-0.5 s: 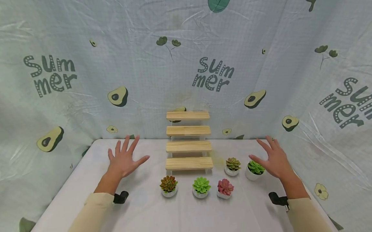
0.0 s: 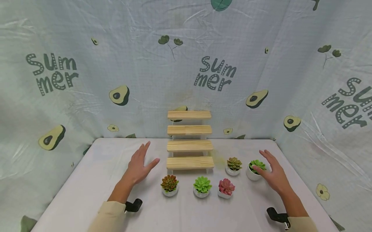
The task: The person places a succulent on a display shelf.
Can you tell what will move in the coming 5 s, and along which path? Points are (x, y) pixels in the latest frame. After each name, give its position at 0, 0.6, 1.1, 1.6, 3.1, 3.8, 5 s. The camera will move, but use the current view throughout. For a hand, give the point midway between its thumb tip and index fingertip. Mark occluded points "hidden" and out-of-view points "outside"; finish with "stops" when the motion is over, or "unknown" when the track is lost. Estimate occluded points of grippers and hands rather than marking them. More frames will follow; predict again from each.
green succulent in tall white pot: (256, 169) (256, 169) (257, 170) (256, 170) (256, 169) (255, 168) (240, 140)
left hand: (151, 150) (162, 155) (166, 158) (167, 160) stops
right hand: (254, 158) (256, 163) (255, 166) (254, 168) (253, 168) (253, 167) (237, 138)

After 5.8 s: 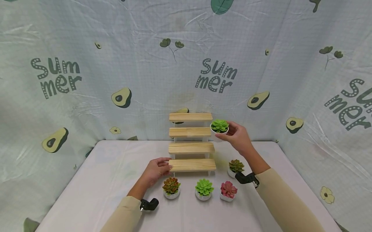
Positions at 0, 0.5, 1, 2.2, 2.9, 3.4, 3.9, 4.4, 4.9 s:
green succulent in tall white pot: (219, 130) (209, 123) (199, 118) (184, 110) (181, 108) stops
right hand: (215, 128) (206, 123) (196, 116) (181, 109) (178, 107) (176, 107) (176, 108) (184, 109) (193, 115)

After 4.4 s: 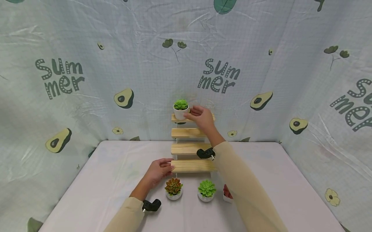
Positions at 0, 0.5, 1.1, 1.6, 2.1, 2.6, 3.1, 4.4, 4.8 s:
right hand: (186, 110) (195, 115) (211, 135) (223, 149) (232, 160) (238, 163) (236, 168) (235, 171) unknown

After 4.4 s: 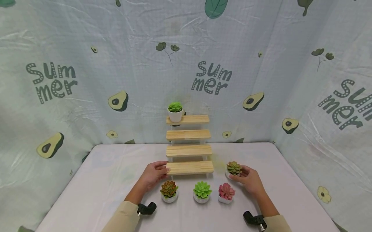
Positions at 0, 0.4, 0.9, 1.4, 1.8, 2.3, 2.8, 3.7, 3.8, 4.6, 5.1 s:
olive succulent in round white pot: (234, 170) (234, 170) (233, 170) (233, 170) (233, 170) (231, 166) (226, 152) (220, 137) (219, 136) (212, 119) (206, 114)

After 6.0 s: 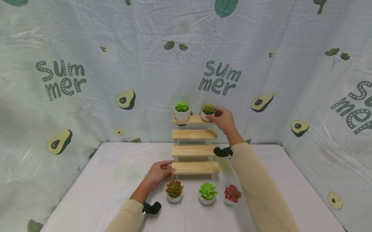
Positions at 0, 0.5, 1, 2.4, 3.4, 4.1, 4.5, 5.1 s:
right hand: (207, 112) (206, 113) (211, 112) (227, 159) (228, 188) (229, 193) (229, 193) (227, 191)

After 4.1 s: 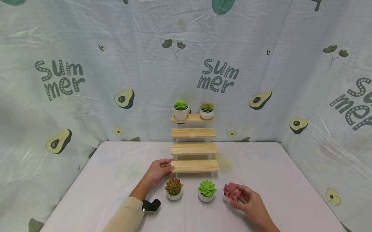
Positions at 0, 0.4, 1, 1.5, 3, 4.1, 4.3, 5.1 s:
pink succulent in white pot: (231, 193) (231, 193) (229, 190) (227, 185) (218, 166) (205, 146) (203, 143) (194, 134)
right hand: (228, 191) (228, 191) (226, 189) (224, 185) (215, 167) (203, 145) (201, 143) (192, 134)

